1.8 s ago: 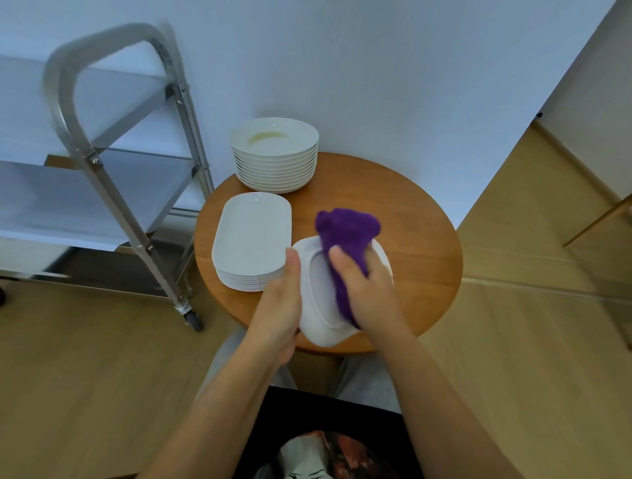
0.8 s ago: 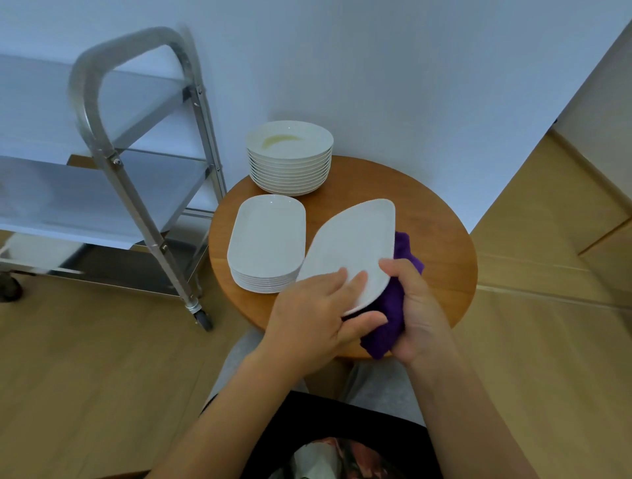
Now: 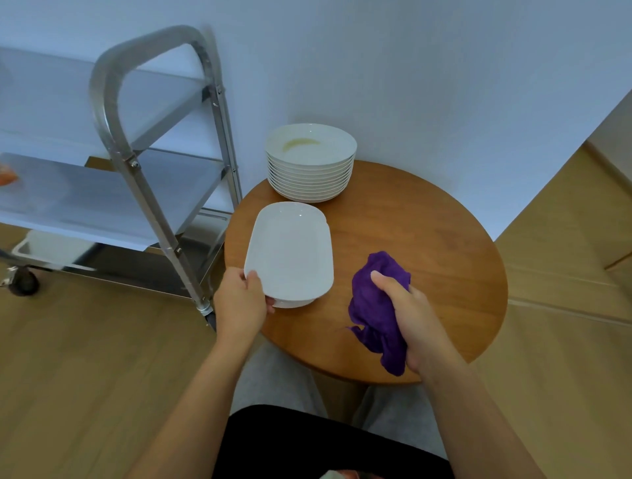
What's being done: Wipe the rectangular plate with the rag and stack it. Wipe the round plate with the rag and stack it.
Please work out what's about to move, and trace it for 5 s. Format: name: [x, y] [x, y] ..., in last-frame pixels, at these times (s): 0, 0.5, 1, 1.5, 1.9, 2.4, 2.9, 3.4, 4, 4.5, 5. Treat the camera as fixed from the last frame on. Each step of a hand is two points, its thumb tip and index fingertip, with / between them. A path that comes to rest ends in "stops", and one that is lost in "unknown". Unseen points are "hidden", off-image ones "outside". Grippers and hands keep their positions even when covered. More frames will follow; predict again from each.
purple rag: [378, 306] [361, 300] [356, 252] [356, 202] [356, 193] [398, 211] [467, 260] [506, 321] [406, 359] [305, 337] [304, 280]
white rectangular plate: [290, 250] [289, 246] [288, 245] [288, 245] [288, 245] [288, 245] [288, 245] [288, 245] [288, 245] [289, 246] [300, 207]
stack of white rectangular plates: [291, 272] [291, 272] [291, 272] [291, 272] [291, 272] [291, 272] [291, 272] [291, 272] [291, 272] [289, 257] [300, 219]
stack of white round plates: [311, 171] [311, 171] [311, 171] [311, 171] [312, 169] [350, 182] [412, 220] [435, 269] [431, 274] stops
white round plate: [311, 144] [311, 144] [311, 144] [311, 144] [314, 146] [352, 162] [418, 201] [442, 250] [443, 255] stops
left hand: [248, 267]/[256, 275] [252, 261]/[250, 255] [261, 201]/[262, 210] [261, 140]/[264, 168] [271, 142]/[280, 147] [323, 150]/[318, 159] [384, 190]/[363, 192] [399, 240]/[377, 236] [326, 275]/[332, 290] [272, 271]/[254, 256] [284, 227]/[268, 216]
right hand: [366, 271]/[367, 276] [348, 267]/[354, 273] [348, 226]/[352, 230] [356, 173]/[362, 174] [353, 150]/[342, 173] [394, 168]/[379, 190] [464, 213]/[443, 231] [499, 267]/[472, 283] [430, 304]/[414, 318] [280, 288]/[319, 256] [295, 239]/[329, 217]

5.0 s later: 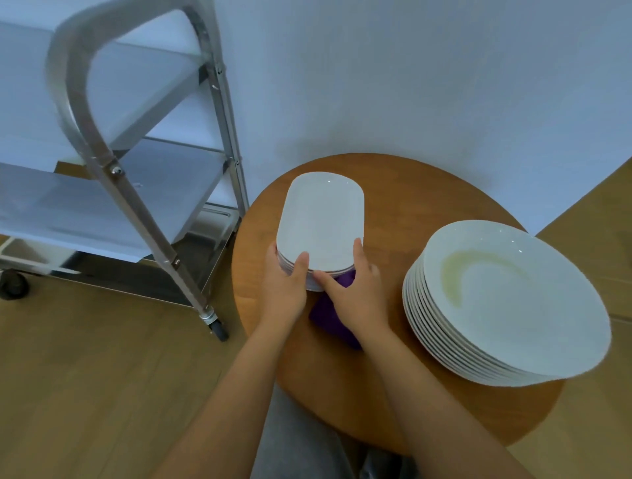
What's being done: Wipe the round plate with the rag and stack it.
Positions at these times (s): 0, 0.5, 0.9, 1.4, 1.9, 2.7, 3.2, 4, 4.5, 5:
purple rag: [329, 314] [329, 252] [345, 251] [532, 319] outside [562, 368] [521, 375] [403, 278] [370, 405] [444, 354]
white rectangular plate: [322, 220] [333, 173] [342, 175] stops
stack of white rectangular plates: [321, 234] [332, 178] [350, 197] stops
white round plate: [515, 296] [515, 296] [515, 296] [497, 287] [513, 299] [473, 327] [424, 381] [459, 403] [431, 375] [424, 388]
left hand: [304, 248]/[284, 232] [315, 195]/[305, 185] [325, 216]/[334, 223] [447, 285]/[417, 298] [424, 293]/[425, 309] [414, 366]/[403, 366] [347, 320]/[360, 313] [357, 315]/[393, 311] [311, 313]/[353, 322] [316, 326]/[352, 298]
right hand: [318, 264]/[359, 234] [324, 209]/[365, 190] [329, 238]/[356, 205] [552, 279]/[579, 247] outside [540, 359]/[556, 331] [519, 345]/[540, 318] [392, 292]/[412, 238] [385, 425]/[337, 387] [470, 350]/[439, 311]

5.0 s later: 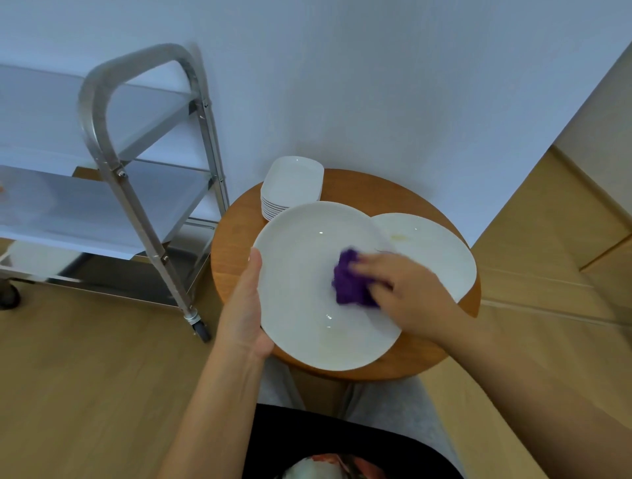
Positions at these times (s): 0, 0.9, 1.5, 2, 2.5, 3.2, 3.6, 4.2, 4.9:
purple rag: [353, 279] [325, 226] [345, 274] [326, 298] [427, 246] [412, 187] [321, 226] [385, 210] [415, 258]
white round plate: [327, 285] [349, 303] [332, 257] [308, 249] [359, 211] [337, 241] [347, 285] [319, 229] [354, 291]
left hand: [259, 250]/[289, 243] [279, 256]/[309, 249] [269, 248]/[292, 240] [239, 229]/[264, 219] [297, 202]/[279, 193] [308, 233]/[299, 201] [338, 248]/[330, 216] [297, 236]/[281, 190] [307, 238]/[321, 222]
right hand: [368, 275]/[349, 252] [310, 253]/[299, 203] [285, 290]/[335, 238] [320, 344]/[308, 282] [364, 265]/[392, 214] [388, 231]/[414, 129] [277, 246]/[254, 182] [371, 191]/[403, 154] [392, 229]/[409, 196]

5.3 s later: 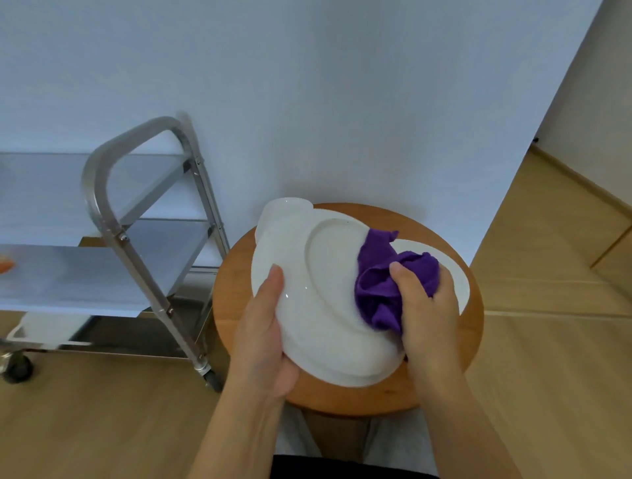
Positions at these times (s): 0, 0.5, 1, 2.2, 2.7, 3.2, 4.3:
purple rag: [387, 281] [370, 293] [313, 294] [380, 279] [370, 296] [388, 335] [291, 319]
white round plate: [331, 294] [326, 275] [287, 273] [310, 288] [309, 252] [332, 284] [269, 295]
left hand: [283, 271]/[298, 252] [342, 295]/[349, 273] [271, 267]/[290, 246] [290, 271]/[306, 255] [333, 295]/[334, 293] [313, 284]/[277, 233] [203, 292]/[226, 283]
right hand: [392, 260]/[415, 245] [348, 256]/[356, 248] [308, 334]/[281, 264] [364, 294]/[368, 255] [357, 270]/[375, 253] [367, 304]/[373, 287] [294, 346]/[291, 331]

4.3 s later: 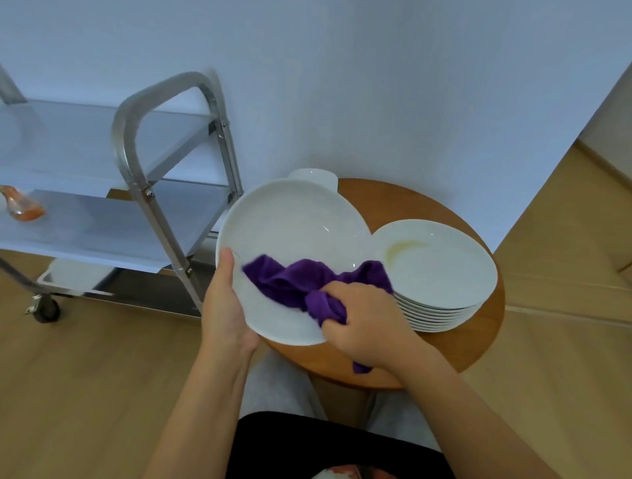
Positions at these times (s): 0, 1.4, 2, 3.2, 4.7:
purple rag: [314, 286] [428, 279] [560, 296] [462, 354] [316, 300]
white round plate: [294, 261] [279, 293] stops
white round plate: [433, 264] [433, 264] [434, 260] [376, 310] [342, 313]
left hand: [230, 250]/[251, 244] [362, 275]/[359, 274] [381, 273]/[371, 278] [311, 273]/[310, 266] [275, 297]/[303, 284]
right hand: [316, 313]/[313, 298] [449, 267]/[448, 248] [625, 288]/[609, 255] [433, 296]/[428, 294] [320, 365]/[287, 330]

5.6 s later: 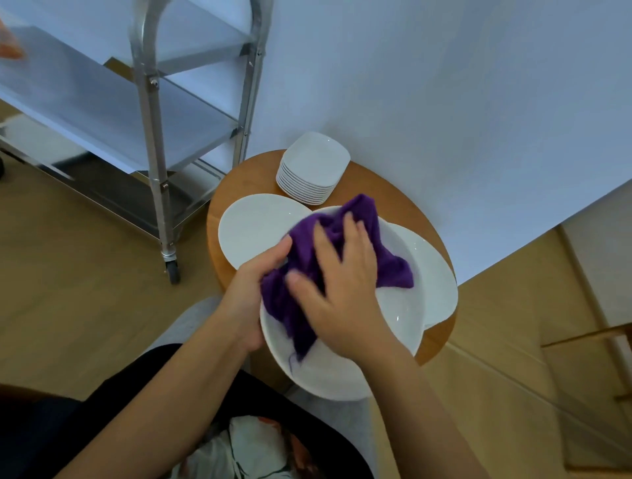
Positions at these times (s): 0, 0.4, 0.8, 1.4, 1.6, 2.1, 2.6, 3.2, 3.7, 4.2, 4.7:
purple rag: [321, 267] [324, 266] [388, 264] [346, 291] [395, 287] [342, 282] [388, 291] [381, 339] [371, 300] [361, 258] [386, 249]
white round plate: [343, 304] [339, 330] [342, 296] [345, 236] [358, 254] [350, 227] [347, 252] [356, 241] [360, 211] [386, 241] [368, 239]
left hand: [292, 244]/[318, 237] [296, 280]/[325, 260] [291, 264]/[302, 230] [322, 243]/[317, 225] [305, 210]/[306, 203] [303, 221]/[299, 223] [300, 211]/[292, 206] [336, 226]/[351, 229] [322, 182]/[317, 181] [344, 189]/[359, 207] [334, 172]/[330, 216]
right hand: [294, 265]/[311, 215] [306, 263]/[312, 201] [372, 243]/[398, 214] [353, 276]/[386, 286] [391, 272]/[430, 256] [352, 268]/[394, 283] [384, 271]/[424, 256] [373, 300]/[349, 290] unknown

